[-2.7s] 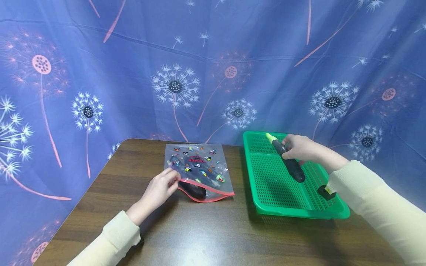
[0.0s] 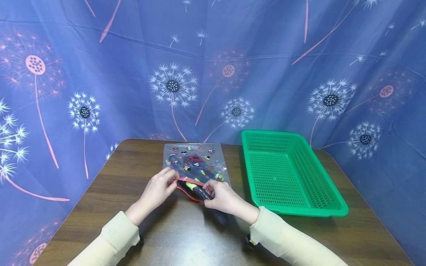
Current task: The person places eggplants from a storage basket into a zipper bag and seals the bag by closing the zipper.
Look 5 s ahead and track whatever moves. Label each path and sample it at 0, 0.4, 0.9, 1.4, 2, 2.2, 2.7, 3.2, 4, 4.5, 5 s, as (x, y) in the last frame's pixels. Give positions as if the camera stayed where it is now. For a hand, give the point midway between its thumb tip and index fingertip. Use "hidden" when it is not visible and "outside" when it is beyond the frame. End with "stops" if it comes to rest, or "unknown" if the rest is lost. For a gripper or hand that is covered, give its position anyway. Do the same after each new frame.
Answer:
dark purple eggplant with green stem: (208, 199) (203, 197) (198, 195) (194, 193) (193, 194) (193, 194) (193, 194) (190, 187) (185, 182) (184, 180) (184, 178)
right hand: (208, 198) (202, 195) (195, 191) (190, 189) (202, 203) (205, 208) (205, 207) (203, 197) (194, 188) stops

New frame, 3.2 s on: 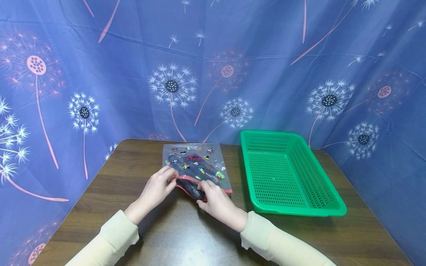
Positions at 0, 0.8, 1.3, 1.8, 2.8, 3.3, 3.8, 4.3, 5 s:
dark purple eggplant with green stem: (188, 187) (184, 182) (183, 180) (183, 178) stops
left hand: (178, 180) (178, 180) (177, 181) (177, 181) (164, 194) (161, 192) (160, 191) (162, 193) (169, 192)
right hand: (201, 197) (193, 188) (193, 185) (191, 186) (187, 182) (175, 189) (163, 193) (169, 191) (173, 191)

